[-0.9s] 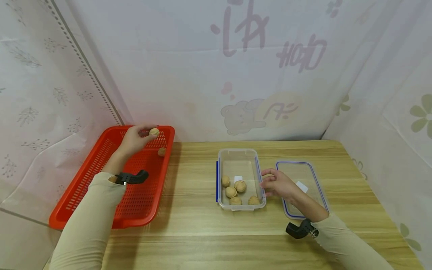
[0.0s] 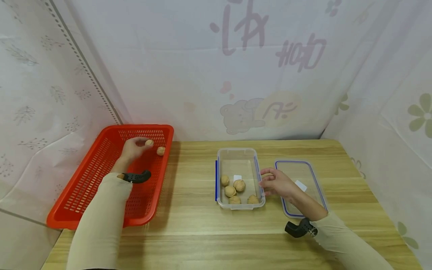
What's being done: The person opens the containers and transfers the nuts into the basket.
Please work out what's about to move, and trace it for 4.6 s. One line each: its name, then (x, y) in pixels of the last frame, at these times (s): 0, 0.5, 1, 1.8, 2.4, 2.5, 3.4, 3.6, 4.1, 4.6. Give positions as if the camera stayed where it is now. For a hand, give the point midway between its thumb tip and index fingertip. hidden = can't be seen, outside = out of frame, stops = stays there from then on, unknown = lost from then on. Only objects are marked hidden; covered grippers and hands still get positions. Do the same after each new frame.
left hand: (143, 143) (144, 149) (146, 151) (146, 149) (139, 139) (139, 135) (159, 132) (164, 133) unknown

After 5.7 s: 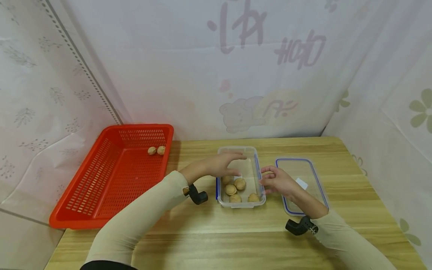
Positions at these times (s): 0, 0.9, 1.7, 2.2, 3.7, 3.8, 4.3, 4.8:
large round walnut: (240, 184) (240, 184) (242, 185) (244, 180) (242, 161) (240, 160) (230, 149) (217, 142)
left hand: (239, 167) (238, 181) (239, 187) (239, 183) (240, 161) (239, 159) (227, 149) (213, 142)

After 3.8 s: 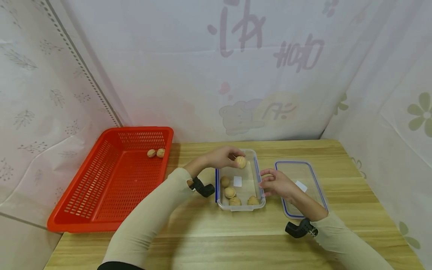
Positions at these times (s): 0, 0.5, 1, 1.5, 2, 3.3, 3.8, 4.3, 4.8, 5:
large round walnut: (240, 162) (230, 151) (217, 145) (196, 138) (174, 135) (140, 143) (139, 149) stops
left hand: (238, 162) (227, 151) (213, 144) (192, 137) (170, 134) (132, 140) (132, 147) stops

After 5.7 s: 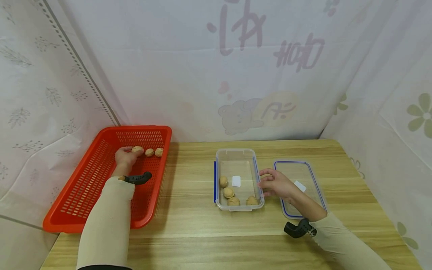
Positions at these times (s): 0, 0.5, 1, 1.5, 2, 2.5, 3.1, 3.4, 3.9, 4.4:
left hand: (130, 149) (130, 149) (126, 147) (121, 141) (122, 136) (130, 133) (151, 134) (161, 135) (179, 138) (199, 146)

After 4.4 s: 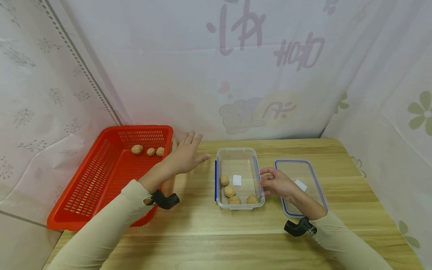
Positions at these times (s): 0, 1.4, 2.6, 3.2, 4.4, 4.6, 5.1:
left hand: (200, 145) (240, 169) (248, 187) (249, 196) (249, 202) (250, 202) (250, 197)

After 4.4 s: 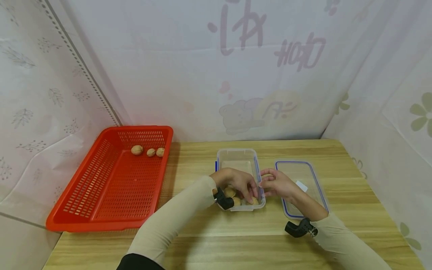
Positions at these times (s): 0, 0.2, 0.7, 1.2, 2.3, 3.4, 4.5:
light brown walnut: (252, 200) (252, 201) (252, 199) (251, 188) (243, 175) (224, 153) (192, 141)
left hand: (249, 203) (251, 203) (251, 198) (249, 189) (240, 176) (219, 154) (186, 142)

